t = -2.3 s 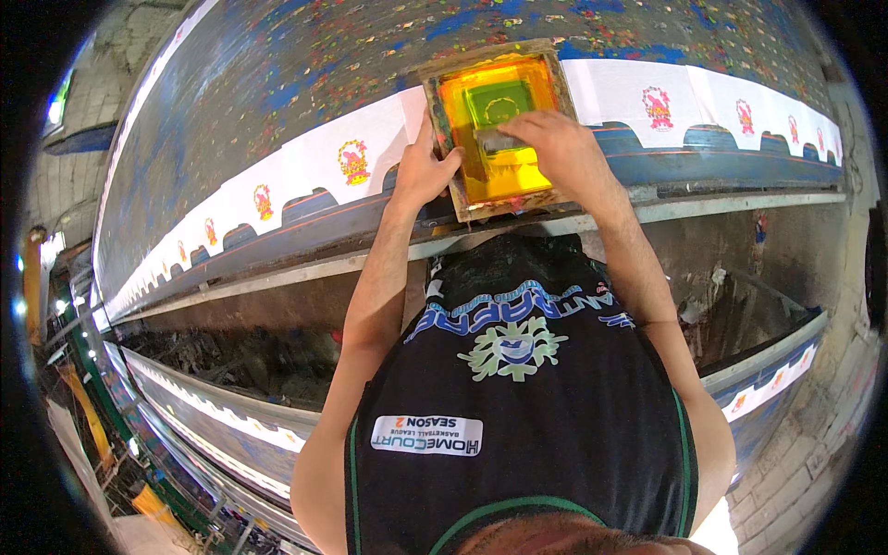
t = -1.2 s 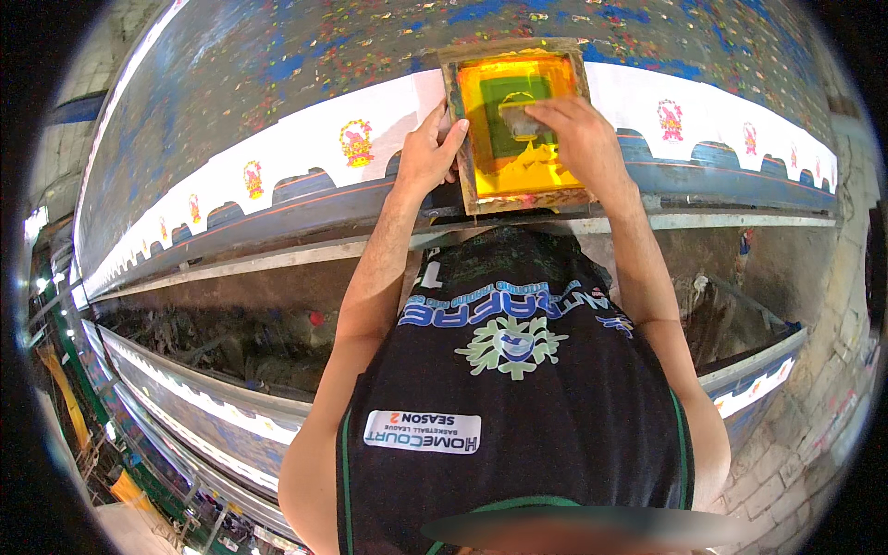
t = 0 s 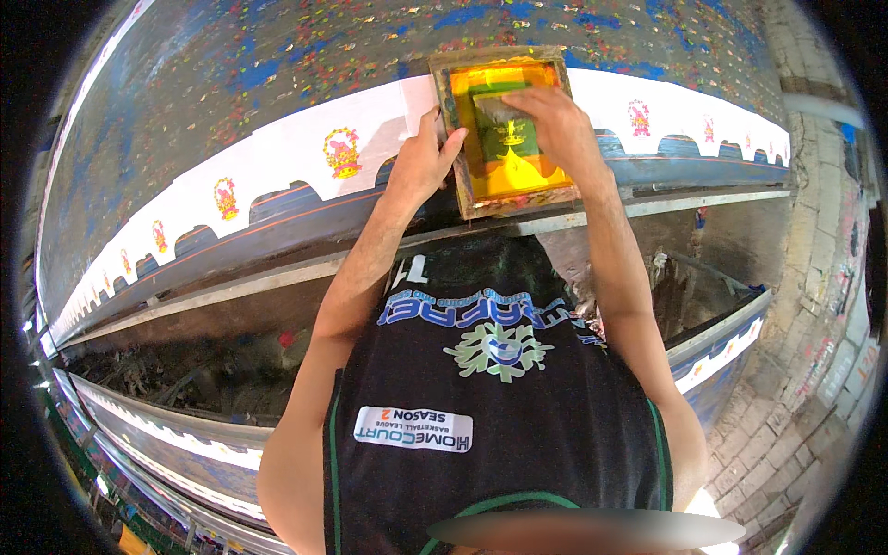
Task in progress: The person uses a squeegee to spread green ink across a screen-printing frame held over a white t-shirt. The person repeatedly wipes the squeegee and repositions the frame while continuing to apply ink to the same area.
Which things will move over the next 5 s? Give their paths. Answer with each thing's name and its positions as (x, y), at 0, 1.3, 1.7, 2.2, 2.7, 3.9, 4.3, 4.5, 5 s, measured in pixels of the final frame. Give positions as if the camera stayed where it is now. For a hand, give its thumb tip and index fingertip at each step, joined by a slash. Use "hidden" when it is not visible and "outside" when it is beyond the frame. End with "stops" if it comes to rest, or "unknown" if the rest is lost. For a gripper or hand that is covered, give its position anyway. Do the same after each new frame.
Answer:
wooden screen-printing frame: (505, 130) (642, 107) (671, 110) (658, 114) (660, 119) (677, 117) (748, 135) stops
small gray squeegee: (502, 105) (656, 147) (684, 139) (676, 88) (681, 155) (686, 153) (753, 163) (752, 164) (754, 130)
left hand: (464, 133)/(435, 112) (610, 119)/(582, 65) (641, 115)/(626, 68) (639, 121)/(620, 70) (639, 126)/(616, 80) (653, 129)/(629, 78) (734, 145)/(725, 100) stops
right hand: (536, 113)/(511, 96) (669, 159)/(659, 139) (691, 161)/(687, 137) (689, 100)/(675, 84) (691, 162)/(681, 146) (696, 166)/(689, 146) (752, 182)/(754, 159) (752, 182)/(755, 159) (760, 137)/(754, 123)

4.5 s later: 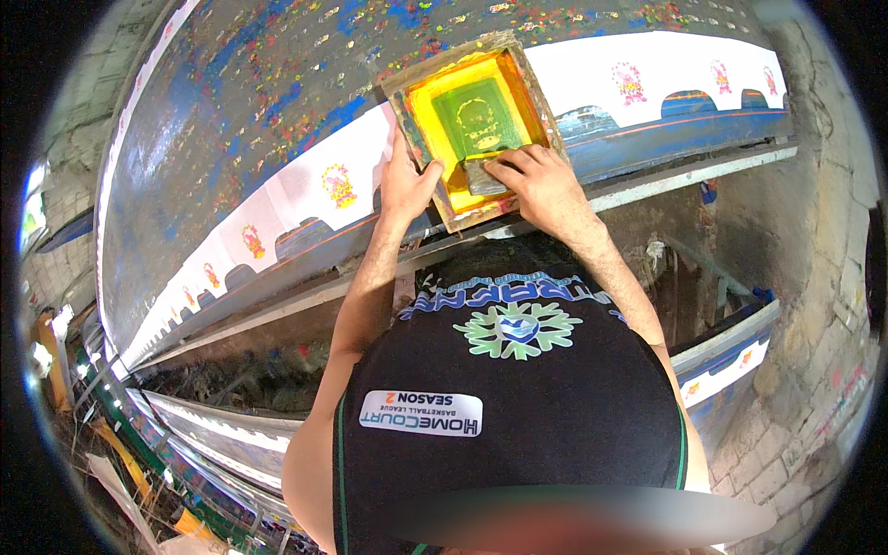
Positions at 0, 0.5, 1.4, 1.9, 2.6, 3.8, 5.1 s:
wooden screen-printing frame: (475, 130) (474, 131) (454, 145) (452, 139) (600, 80) (608, 97) (646, 76)
small gray squeegee: (494, 173) (472, 117) (441, 106) (473, 179) (620, 129) (627, 130) (664, 125)
left hand: (439, 161)/(405, 113) (438, 164)/(400, 114) (426, 172)/(388, 126) (424, 169)/(383, 121) (567, 109)/(529, 56) (576, 119)/(535, 67) (613, 101)/(572, 46)
right hand: (510, 200)/(492, 164) (502, 115)/(471, 104) (461, 105)/(440, 94) (487, 203)/(465, 168) (639, 153)/(624, 121) (651, 142)/(627, 121) (677, 145)/(661, 115)

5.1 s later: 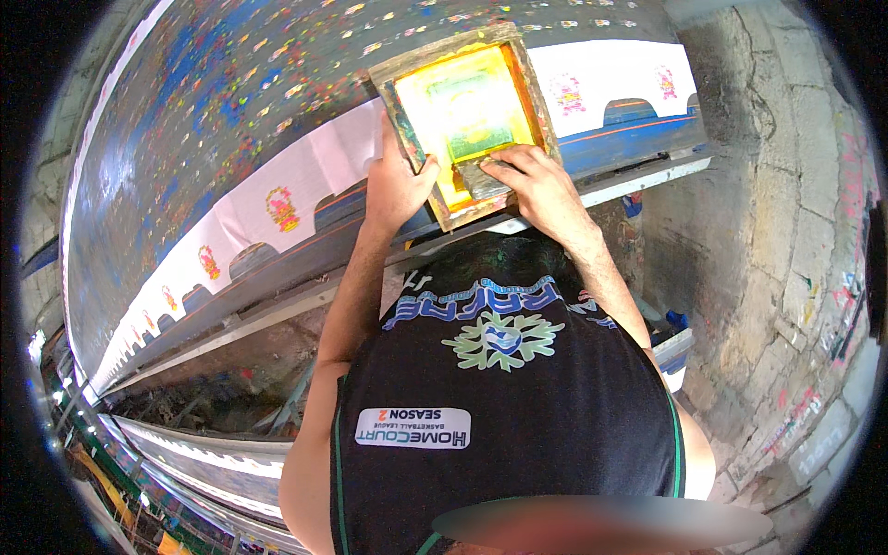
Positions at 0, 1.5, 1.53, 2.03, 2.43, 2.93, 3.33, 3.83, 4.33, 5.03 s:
wooden screen-printing frame: (466, 123) (570, 101) (570, 103) (569, 102) (581, 99) (678, 81) (681, 83) (671, 87) (670, 84) (684, 91)
small gray squeegee: (488, 175) (591, 128) (589, 119) (584, 130) (598, 142) (691, 121) (696, 128) (682, 86) (678, 60) (696, 119)
left hand: (426, 160)/(380, 111) (541, 126)/(495, 78) (540, 126)/(494, 79) (541, 123)/(494, 78) (546, 121)/(500, 71) (658, 101)/(618, 53) (660, 99)/(625, 52) (659, 103)/(628, 59) (658, 100)/(621, 55) (667, 103)/(630, 59)
right hand: (510, 193)/(481, 166) (606, 131)/(583, 118) (601, 119)/(579, 107) (607, 138)/(581, 122) (618, 152)/(600, 133) (697, 138)/(691, 116) (705, 139)/(696, 121) (692, 94)/(678, 77) (688, 68)/(674, 57) (703, 121)/(701, 110)

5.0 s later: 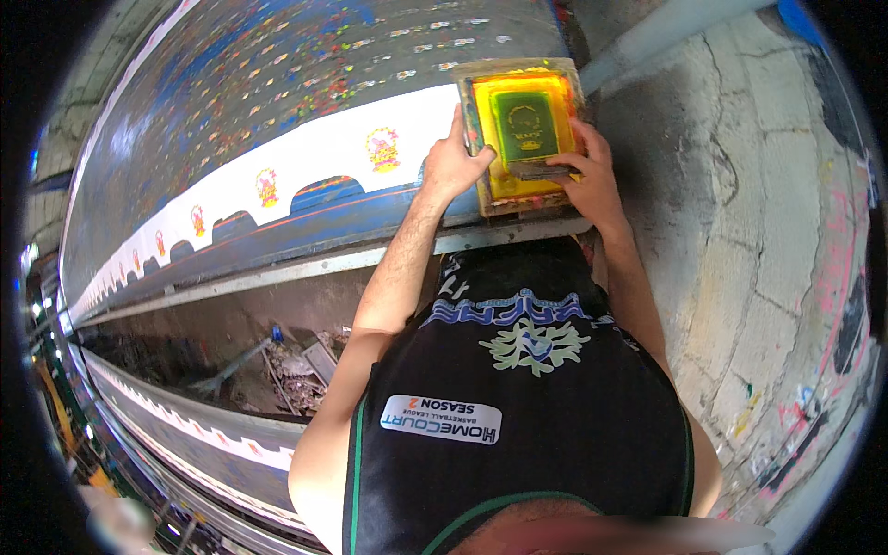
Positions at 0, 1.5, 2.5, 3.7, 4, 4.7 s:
wooden screen-printing frame: (523, 135) (387, 207) outside hidden hidden hidden
small gray squeegee: (541, 171) (431, 228) outside hidden hidden hidden
left hand: (489, 152)/(453, 105) (387, 259)/(341, 250) (321, 8)/(274, 37) unknown
right hand: (556, 173)/(548, 158) (454, 213)/(425, 212) outside unknown

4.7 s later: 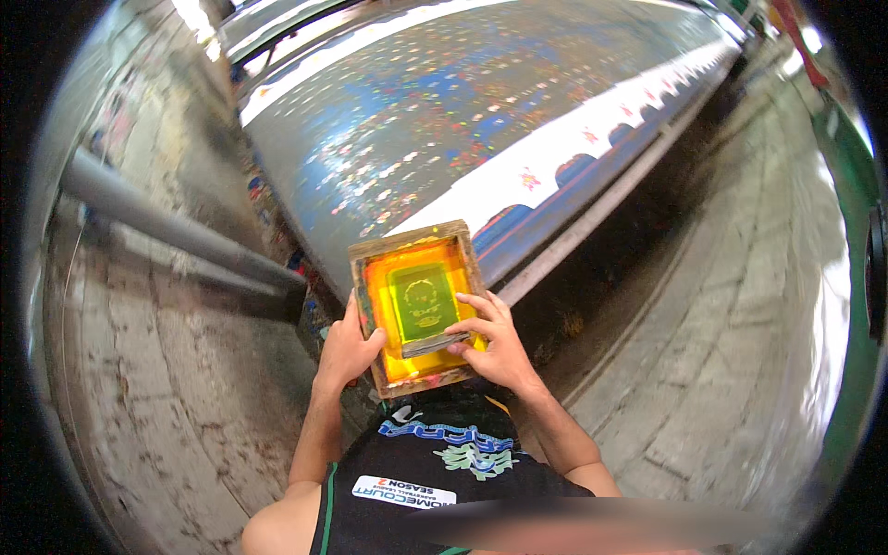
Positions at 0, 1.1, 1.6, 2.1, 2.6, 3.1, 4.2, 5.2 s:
wooden screen-printing frame: (420, 307) (354, 318) (415, 258) (411, 272) (414, 273) (415, 275) (416, 273) (425, 266)
small gray squeegee: (433, 343) (382, 341) (444, 284) (439, 295) (443, 294) (440, 297) (419, 296) (444, 271)
left hand: (379, 331)/(353, 286) (340, 352)/(312, 333) (395, 290)/(363, 267) (390, 302)/(360, 277) (398, 299)/(363, 281) (398, 303)/(365, 284) (389, 297)/(374, 289) (398, 288)/(374, 273)
right hand: (451, 351)/(449, 334) (404, 336)/(387, 326) (471, 281)/(453, 269) (462, 293)/(446, 280) (463, 293)/(450, 279) (466, 287)/(444, 278) (437, 281)/(416, 285) (465, 270)/(445, 259)

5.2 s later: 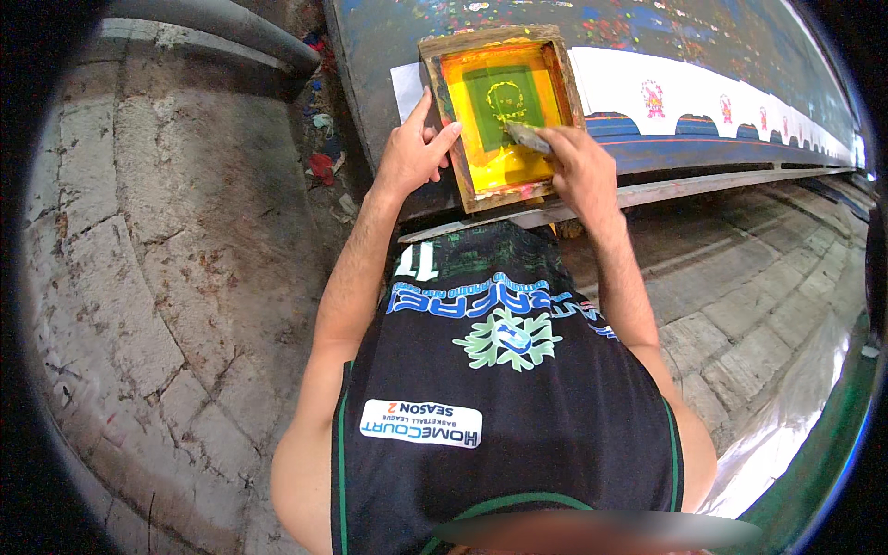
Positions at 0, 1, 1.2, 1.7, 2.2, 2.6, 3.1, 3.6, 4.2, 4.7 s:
wooden screen-printing frame: (505, 117) (514, 112) (497, 110) (484, 103) (587, 94) (571, 96) (566, 102) (589, 106) (604, 112) (600, 100)
small gray squeegee: (531, 139) (519, 85) (510, 151) (500, 161) (604, 149) (592, 143) (568, 67) (607, 140) (621, 151) (615, 152)
left hand: (457, 130)/(426, 92) (464, 124)/(434, 92) (455, 122)/(414, 89) (439, 132)/(397, 77) (543, 113)/(502, 57) (525, 118)/(493, 65) (530, 119)/(502, 71) (557, 124)/(511, 74) (572, 128)/(523, 78) (561, 120)/(519, 63)
right hand: (559, 152)/(542, 126) (535, 94)/(512, 78) (536, 157)/(512, 136) (528, 177)/(507, 152) (623, 166)/(607, 139) (610, 163)/(597, 136) (591, 83)/(572, 66) (631, 145)/(610, 127) (648, 161)/(628, 135) (635, 168)/(621, 142)

